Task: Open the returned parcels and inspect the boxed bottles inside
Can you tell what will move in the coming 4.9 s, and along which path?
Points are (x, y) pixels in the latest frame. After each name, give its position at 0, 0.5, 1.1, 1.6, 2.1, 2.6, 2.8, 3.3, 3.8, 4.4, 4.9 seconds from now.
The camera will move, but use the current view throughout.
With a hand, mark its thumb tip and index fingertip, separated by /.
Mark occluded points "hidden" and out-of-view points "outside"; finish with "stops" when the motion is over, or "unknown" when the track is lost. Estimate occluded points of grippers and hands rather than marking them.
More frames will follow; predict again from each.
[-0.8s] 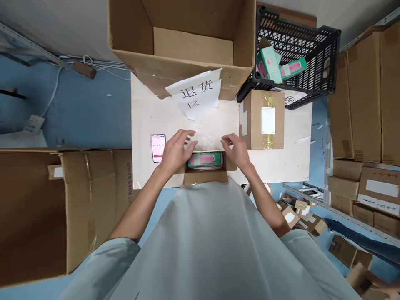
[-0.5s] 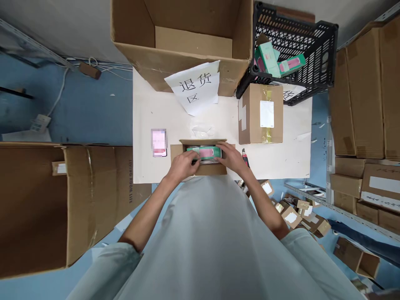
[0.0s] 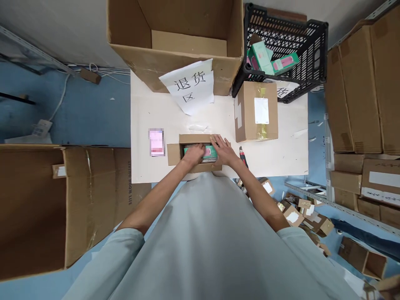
green and pink bottle box: (204, 152) (204, 152) (200, 136) (210, 132) (230, 152) (257, 159) (262, 159) (258, 144) (258, 144) (240, 152) (218, 159)
left hand: (200, 157)/(204, 150) (198, 159)/(201, 150) (204, 144)/(196, 130) (193, 113)/(191, 104) (230, 119)/(228, 114) (268, 133)/(258, 134) (272, 135)/(267, 130) (264, 129)/(250, 109) (243, 99)/(244, 115) (231, 132)/(223, 130) (200, 134)/(217, 125)
right hand: (214, 166)/(210, 137) (213, 166)/(212, 135) (204, 161)/(223, 131) (207, 155)/(224, 128) (226, 173)/(235, 145) (254, 173)/(252, 152) (263, 171)/(251, 157) (247, 165)/(262, 142) (246, 159)/(256, 137) (233, 166)/(242, 141) (218, 173)/(226, 144)

